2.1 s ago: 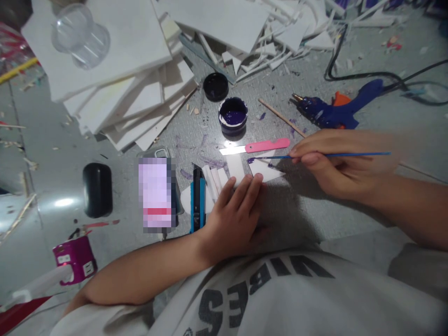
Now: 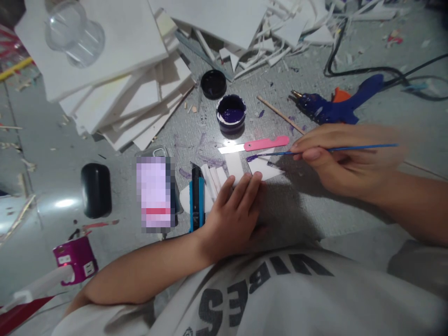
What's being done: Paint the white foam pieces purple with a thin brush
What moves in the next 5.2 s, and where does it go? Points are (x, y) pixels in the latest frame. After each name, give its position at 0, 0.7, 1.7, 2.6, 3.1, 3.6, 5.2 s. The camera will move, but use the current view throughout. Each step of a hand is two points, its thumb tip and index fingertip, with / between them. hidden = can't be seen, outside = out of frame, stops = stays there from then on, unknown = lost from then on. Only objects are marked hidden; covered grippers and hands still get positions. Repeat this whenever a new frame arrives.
thin blue paintbrush: (325, 150) (346, 136) (339, 146) (339, 145) (338, 146) (359, 136) hidden
right hand: (297, 150)/(288, 160) (307, 139)/(296, 153) (311, 147)/(293, 151) (310, 145)/(294, 153) (308, 153)/(295, 161) (317, 136)/(308, 151) unknown

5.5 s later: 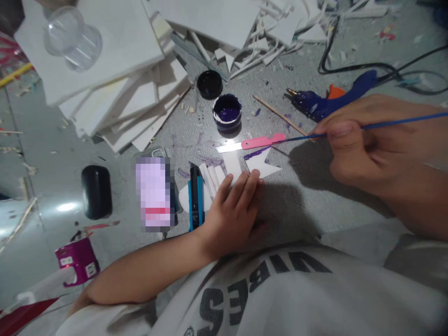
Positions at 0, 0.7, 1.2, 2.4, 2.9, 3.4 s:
thin blue paintbrush: hidden (360, 129) (361, 127) (345, 133) (282, 56) (264, 63)

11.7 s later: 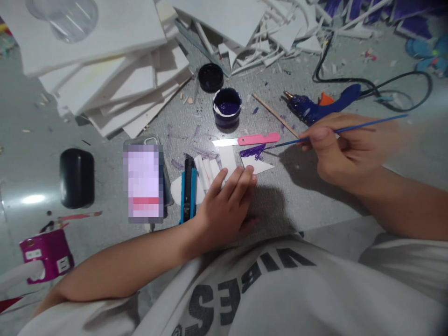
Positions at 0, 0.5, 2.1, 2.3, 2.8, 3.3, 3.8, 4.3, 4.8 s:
thin blue paintbrush: (335, 132) (342, 127) hidden hidden hidden (319, 155) (322, 151) (325, 145) (322, 140)

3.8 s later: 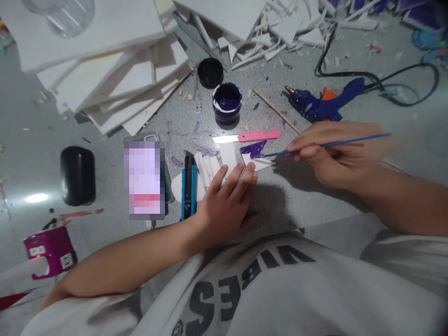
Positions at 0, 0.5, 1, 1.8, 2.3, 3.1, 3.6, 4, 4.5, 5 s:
thin blue paintbrush: (323, 146) (327, 140) (323, 135) (325, 137) (314, 135) (308, 140) (320, 139) (328, 141) (332, 142) (328, 140)
right hand: (291, 148)/(283, 156) (290, 145)/(282, 152) (290, 139)/(279, 149) (290, 145)/(282, 146) (292, 137)/(279, 142) (288, 140)/(275, 150) (293, 146)/(280, 154) (299, 147)/(284, 155) (305, 144)/(292, 153) (303, 139)/(293, 149)

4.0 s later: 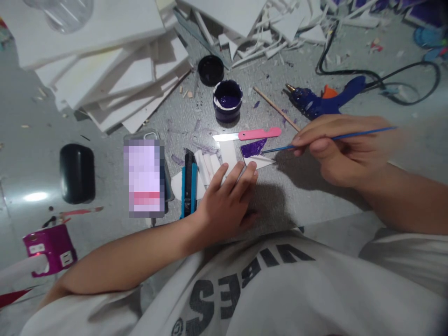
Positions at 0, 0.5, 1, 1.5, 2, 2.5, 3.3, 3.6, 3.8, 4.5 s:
thin blue paintbrush: (329, 139) (333, 140) (328, 138) (341, 128) (313, 148) (320, 143) (315, 149) (310, 154) (326, 144) (339, 140)
right hand: (300, 145)/(284, 153) (306, 142)/(293, 151) (303, 137)/(293, 147) (311, 128)/(300, 141) (287, 150)/(279, 158) (291, 149)/(282, 156) (289, 153)/(283, 161) (287, 156)/(283, 162) (297, 147)/(289, 156) (305, 143)/(293, 151)

